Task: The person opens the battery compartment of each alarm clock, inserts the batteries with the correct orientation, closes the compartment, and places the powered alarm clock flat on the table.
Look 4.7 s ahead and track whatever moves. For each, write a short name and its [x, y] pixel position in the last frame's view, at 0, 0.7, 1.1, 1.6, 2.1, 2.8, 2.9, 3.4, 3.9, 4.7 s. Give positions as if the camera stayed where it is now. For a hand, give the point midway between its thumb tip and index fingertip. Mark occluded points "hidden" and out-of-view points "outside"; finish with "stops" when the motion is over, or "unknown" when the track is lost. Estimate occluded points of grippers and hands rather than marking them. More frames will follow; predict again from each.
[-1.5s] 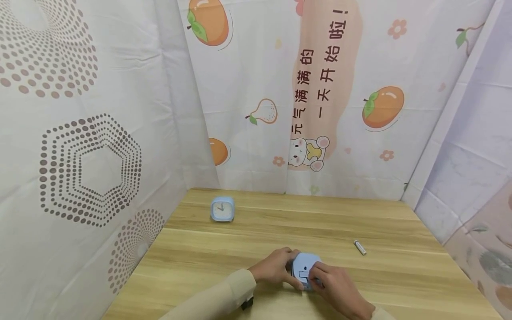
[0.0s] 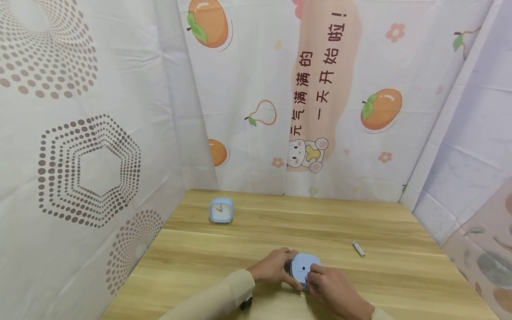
left hand: [301, 274] [301, 275] [299, 276] [301, 272] [299, 257] [301, 268] [301, 269] [293, 260] [296, 262] [289, 265]
right hand: [308, 290] [308, 284] [313, 276] [312, 275] [314, 267] [303, 269] [303, 268] [305, 273] [306, 276] [310, 277]

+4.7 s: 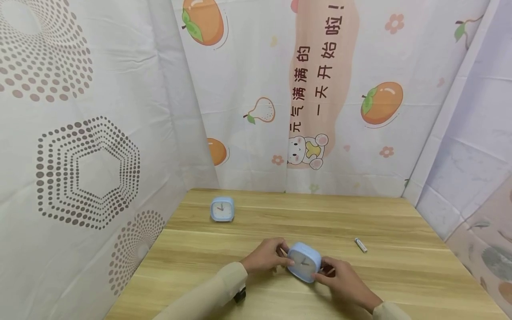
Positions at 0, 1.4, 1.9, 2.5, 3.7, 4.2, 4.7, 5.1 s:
light blue alarm clock: [304, 262] [308, 243] [315, 225] [315, 213] [315, 205] stops
left hand: [291, 262] [298, 248] [305, 231] [305, 219] [306, 210] [307, 209] [307, 209] [305, 212]
right hand: [312, 274] [319, 245] [325, 228] [324, 215] [325, 206] [325, 206] [326, 211] [326, 214]

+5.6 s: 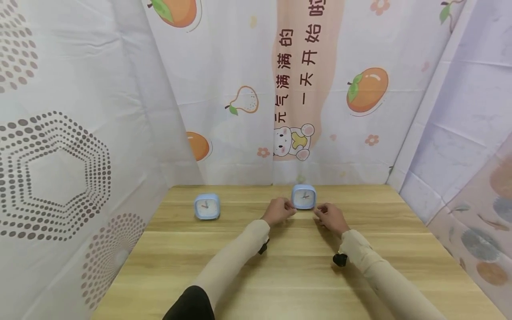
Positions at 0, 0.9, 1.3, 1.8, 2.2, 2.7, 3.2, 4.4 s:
left hand: [294, 212] [288, 242] [281, 251] [268, 253] [250, 237] [214, 220] [189, 212] [186, 206]
right hand: [316, 211] [306, 235] [302, 246] [297, 248] [284, 243] [267, 232] [253, 227] [229, 219]

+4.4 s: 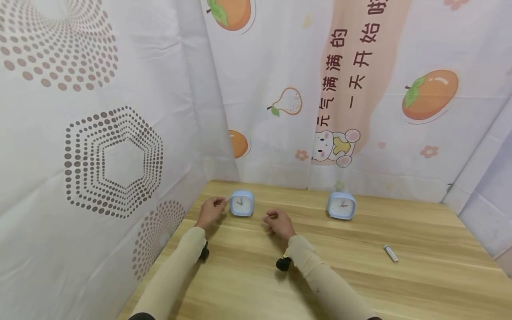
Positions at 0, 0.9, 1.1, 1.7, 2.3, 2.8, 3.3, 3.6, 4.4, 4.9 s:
light blue alarm clock: [242, 204] [243, 205] [242, 205] [240, 209] [251, 210] [278, 213] [308, 220] [316, 231] [322, 243] [321, 243]
left hand: [224, 201] [230, 201] [231, 202] [230, 203] [239, 203] [266, 205] [296, 213] [305, 224] [309, 233] [309, 237]
right hand: [263, 218] [251, 215] [249, 216] [249, 214] [259, 213] [286, 215] [314, 225] [324, 236] [330, 250] [330, 250]

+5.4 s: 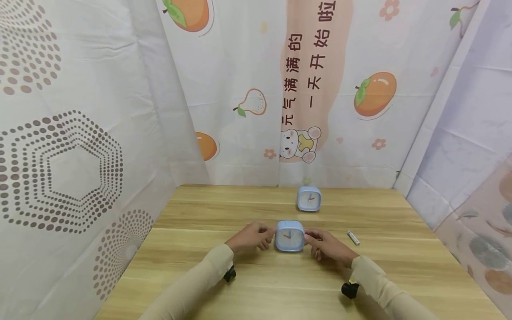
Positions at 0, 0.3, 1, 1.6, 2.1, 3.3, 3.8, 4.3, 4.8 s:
light blue alarm clock: [290, 236] [290, 237] [289, 239] [288, 250] stops
left hand: [272, 236] [273, 237] [278, 244] [279, 254] [282, 255] [272, 251] [279, 252] [276, 249] [275, 249]
right hand: [304, 236] [303, 236] [302, 237] [295, 252] [290, 254] [297, 247] stops

